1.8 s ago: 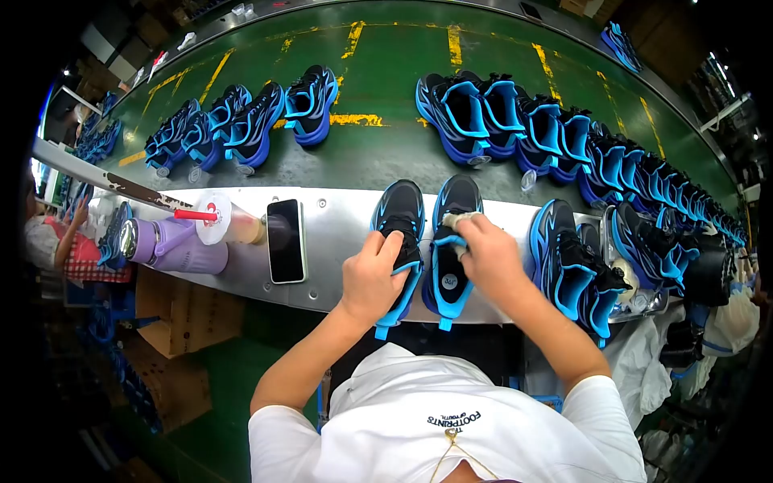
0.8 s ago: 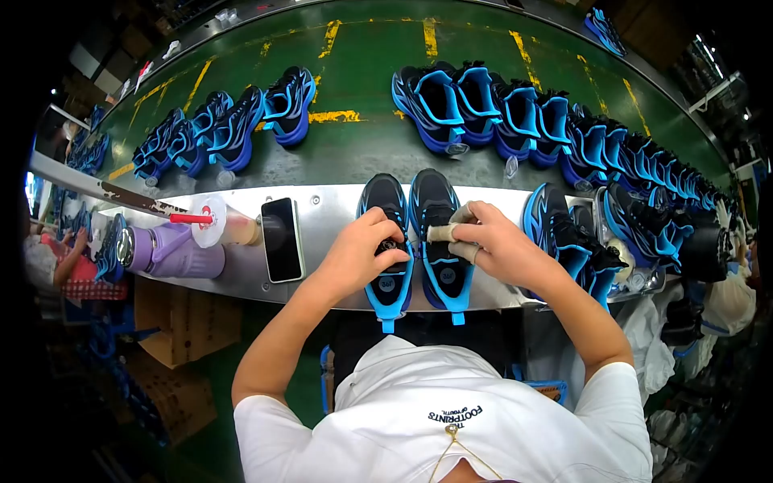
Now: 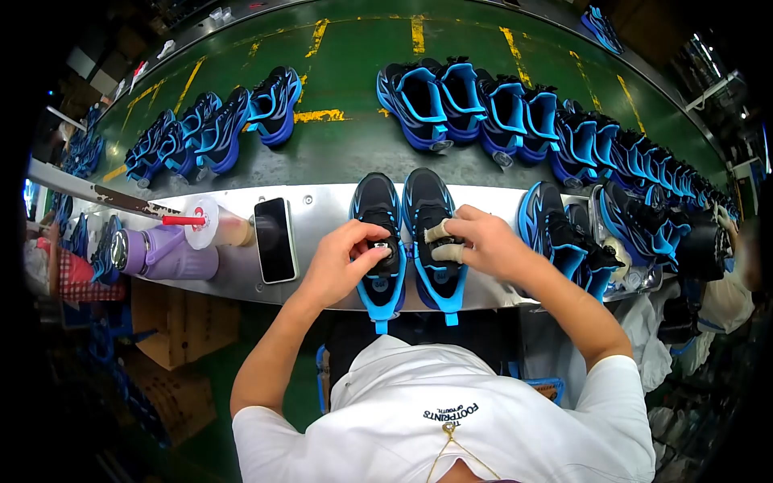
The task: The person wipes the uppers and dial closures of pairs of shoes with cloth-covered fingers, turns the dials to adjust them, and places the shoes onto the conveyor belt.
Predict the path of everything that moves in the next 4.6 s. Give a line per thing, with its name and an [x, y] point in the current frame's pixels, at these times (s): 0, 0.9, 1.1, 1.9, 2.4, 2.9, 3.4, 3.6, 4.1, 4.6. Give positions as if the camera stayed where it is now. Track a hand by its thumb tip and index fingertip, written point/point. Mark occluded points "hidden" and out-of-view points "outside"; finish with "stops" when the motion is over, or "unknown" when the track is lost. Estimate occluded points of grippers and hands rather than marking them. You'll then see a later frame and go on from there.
black and blue dial sneaker (left foot): [377, 246] [390, 247] [393, 248] [406, 248] [411, 249] [426, 245] stops
black and blue dial sneaker (right foot): [434, 242] [451, 241] [459, 243] [483, 238] [502, 237] [511, 233] [522, 234] [522, 235] [529, 233] [545, 242]
left hand: [383, 260]/[385, 236] [410, 256]/[408, 240] [406, 264]/[411, 243] [426, 264]/[428, 238] [428, 263]/[431, 241] [489, 272]/[498, 273] [500, 273]/[509, 274] [502, 275]/[511, 277] [507, 273]/[515, 277] [527, 260]/[499, 250]
right hand: [445, 256]/[430, 236] [454, 262]/[437, 244] [460, 266]/[449, 246] [463, 262]/[439, 229] [474, 249]/[452, 215] [486, 266]/[460, 231] [487, 263]/[466, 234] [489, 268]/[468, 240] [498, 270]/[479, 238] [511, 274]/[513, 219]

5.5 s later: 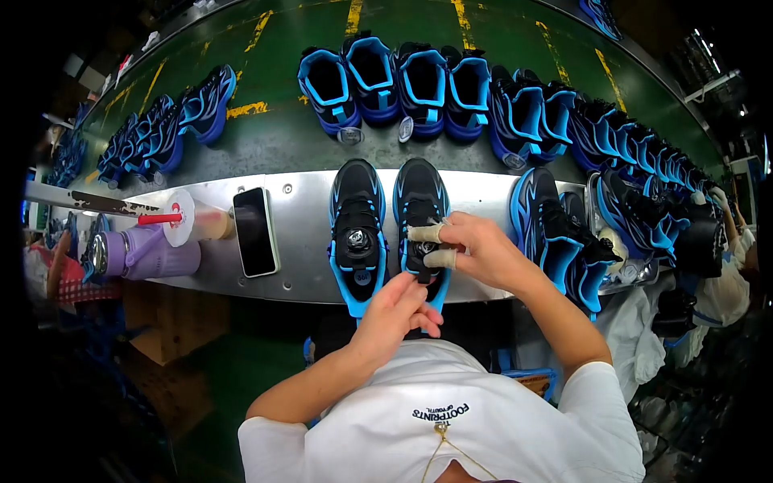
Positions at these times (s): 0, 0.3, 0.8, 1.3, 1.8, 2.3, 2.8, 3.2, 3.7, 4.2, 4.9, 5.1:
black and blue dial sneaker (left foot): [358, 235] [358, 235] [373, 237] [380, 236] [387, 237] [395, 235] [408, 241] [414, 237] [426, 240] [432, 239] [417, 205] [392, 202]
black and blue dial sneaker (right foot): [422, 235] [426, 235] [465, 239] [465, 239] [465, 239] [465, 239] [465, 239] [465, 239] [465, 239] [465, 239] [466, 232] [443, 223]
black and blue dial sneaker (left foot): [422, 91] [422, 91] [422, 91] [422, 91] [422, 91] [422, 91] [422, 91] [422, 91] [422, 91] [422, 91] [435, 87] [466, 79]
black and blue dial sneaker (right foot): [467, 94] [467, 94] [467, 94] [467, 94] [467, 94] [467, 94] [467, 94] [467, 94] [467, 94] [467, 94] [490, 90] [514, 83]
left hand: [423, 286]/[435, 279] [407, 277]/[398, 253] [383, 255]/[384, 225] [395, 248]/[388, 220] [376, 286]/[387, 291] [392, 275]/[409, 267] [390, 254]/[380, 258] [435, 248]/[401, 250] [430, 255]/[416, 233] [440, 296]/[438, 291] [482, 291]/[465, 262] [443, 291]/[442, 261]
right hand: [429, 264]/[418, 230] [430, 263]/[420, 235] [392, 198]/[382, 172] [397, 196]/[384, 172] [403, 224]/[385, 205] [404, 261]/[391, 239] [434, 235]/[424, 188] [431, 263]/[418, 221] [447, 258]/[432, 224] [440, 259]/[439, 235] [447, 122]/[461, 103] [476, 112]/[487, 93]

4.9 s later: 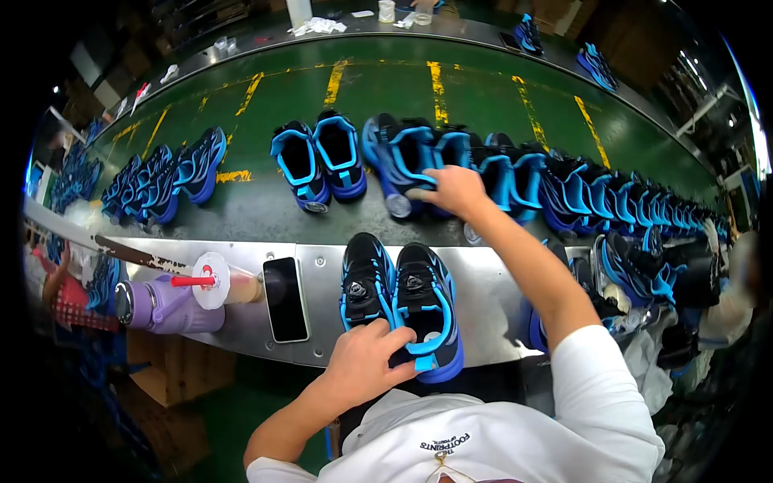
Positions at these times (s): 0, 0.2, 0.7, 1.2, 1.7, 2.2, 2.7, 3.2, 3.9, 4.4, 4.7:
black and blue dial sneaker (left foot): [366, 290] [352, 282] [354, 282] [265, 164] stops
black and blue dial sneaker (right foot): [425, 308] [409, 298] [417, 294] [319, 162] stops
black and blue dial sneaker (left foot): [300, 164] [300, 164] [298, 163] [406, 231] [396, 320] [402, 315] [415, 317] [417, 322] [426, 321] [431, 321] [433, 321]
black and blue dial sneaker (right foot): [339, 156] [339, 156] [338, 157] [456, 197] [456, 326] [464, 320] [475, 317] [484, 335] [487, 327] [498, 325] [502, 323]
black and blue dial sneaker (left foot): [401, 163] [433, 151] [408, 156] stops
black and blue dial sneaker (right foot): [452, 163] [479, 152] [456, 164] stops
left hand: [423, 369]/[408, 343] [396, 364]/[394, 338] [402, 362]/[398, 339] [338, 230]/[334, 201] [397, 333]/[403, 300] [426, 345]/[440, 318] [433, 351]/[440, 334] [447, 359]/[448, 324] [452, 348]/[456, 331] [457, 349]/[465, 330] [457, 349]/[466, 326]
right hand: [410, 199]/[427, 177] [442, 185]/[454, 163] [295, 187]/[315, 172] [443, 282]/[450, 245] [484, 348]/[478, 322] [474, 333]/[455, 311] [469, 338]/[469, 327] [475, 356]/[471, 314] [489, 338]/[486, 320] [496, 335]/[495, 317] [501, 339]/[496, 317]

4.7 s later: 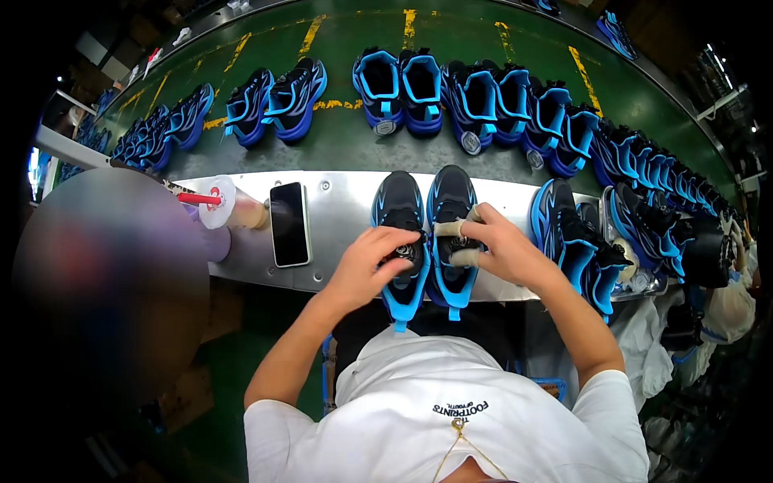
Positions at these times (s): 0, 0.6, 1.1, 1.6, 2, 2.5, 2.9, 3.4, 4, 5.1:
black and blue dial sneaker (left foot): [400, 245] [406, 246] [410, 246] [421, 245] [421, 245] [421, 245] [421, 245] [421, 245] [444, 246] [465, 248]
black and blue dial sneaker (right foot): [453, 238] [462, 238] [474, 240] [479, 236] [488, 234] [489, 232] [495, 231] [501, 232] [517, 240] [524, 242]
left hand: [406, 264]/[414, 238] [417, 266]/[426, 246] [429, 264]/[433, 240] [477, 269]/[486, 270] [487, 268]/[497, 271] [490, 268]/[501, 274] [495, 269]/[505, 274] [501, 269]/[511, 278] [481, 259]/[477, 232] [498, 274]/[497, 240]
right hand: [456, 259]/[450, 234] [461, 257]/[465, 234] [474, 256]/[473, 236] [474, 254]/[457, 226] [493, 257]/[467, 221] [482, 260]/[459, 226] [489, 251]/[471, 220] [490, 257]/[473, 226] [530, 208]/[523, 184] [520, 216]/[508, 197]

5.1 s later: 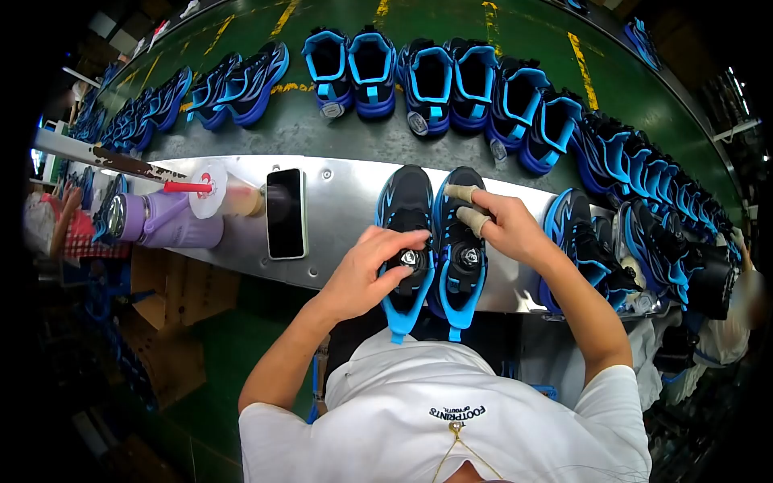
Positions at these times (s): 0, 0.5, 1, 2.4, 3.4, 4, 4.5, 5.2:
black and blue dial sneaker (left foot): [406, 248] [414, 249] [421, 251] [282, 93] stops
black and blue dial sneaker (right foot): [461, 248] [471, 249] [478, 252] [335, 95] stops
black and blue dial sneaker (left foot): [329, 71] [329, 71] [329, 71] [450, 93] [423, 238] [433, 244] [440, 244] [449, 246]
black and blue dial sneaker (right foot): [372, 72] [372, 72] [372, 72] [506, 51] [493, 255] [506, 260] [507, 263] [516, 261]
left hand: [417, 283]/[419, 242] [418, 274]/[428, 236] [427, 285]/[428, 252] [354, 164]/[334, 114] [461, 261]/[479, 233] [465, 286]/[475, 250] [475, 274]/[477, 256] [485, 273]/[485, 254]
right hand: [462, 214]/[451, 191] [457, 210]/[447, 191] [471, 203]/[460, 180] [493, 115]/[502, 111] [504, 272]/[494, 235] [510, 292]/[499, 260] [518, 290]/[508, 264] [523, 280]/[514, 255]

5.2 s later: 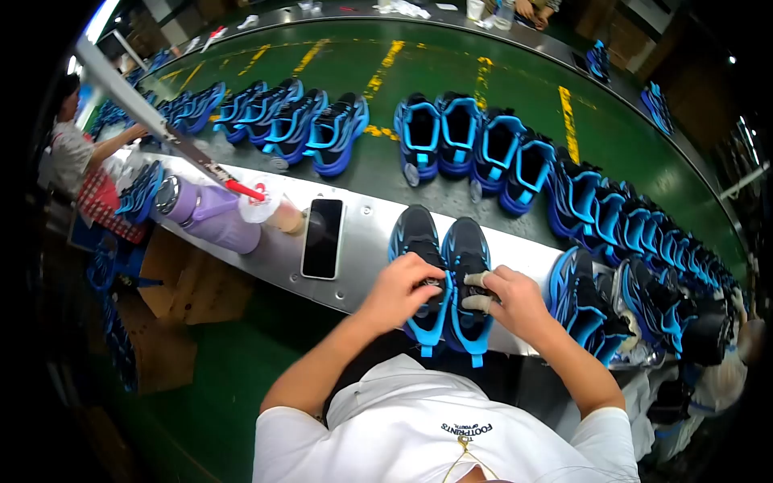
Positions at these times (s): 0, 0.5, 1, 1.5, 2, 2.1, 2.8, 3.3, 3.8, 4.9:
black and blue dial sneaker (left foot): [419, 275] [419, 276] [425, 276] [425, 276] [425, 276] [425, 276] [440, 282] [451, 284] [454, 286] [479, 297]
black and blue dial sneaker (right foot): [469, 286] [475, 284] [480, 284] [487, 285] [494, 286] [494, 285] [502, 290] [508, 291] [510, 293] [529, 317]
left hand: [435, 292]/[437, 274] [437, 290]/[443, 271] [481, 328]/[489, 326] [495, 323]/[503, 319] [501, 324]/[508, 321] [505, 324]/[512, 321] [470, 301]/[469, 273] [478, 299]/[477, 266] [484, 303]/[470, 279] [507, 359]/[517, 337]
right hand: [475, 305]/[467, 280] [476, 312]/[471, 288] [486, 312]/[478, 289] [490, 312]/[483, 289] [502, 315]/[494, 296] [494, 311]/[488, 289] [510, 268]/[503, 254] [508, 267]/[501, 256] [509, 271]/[502, 264] [435, 177]/[438, 163]

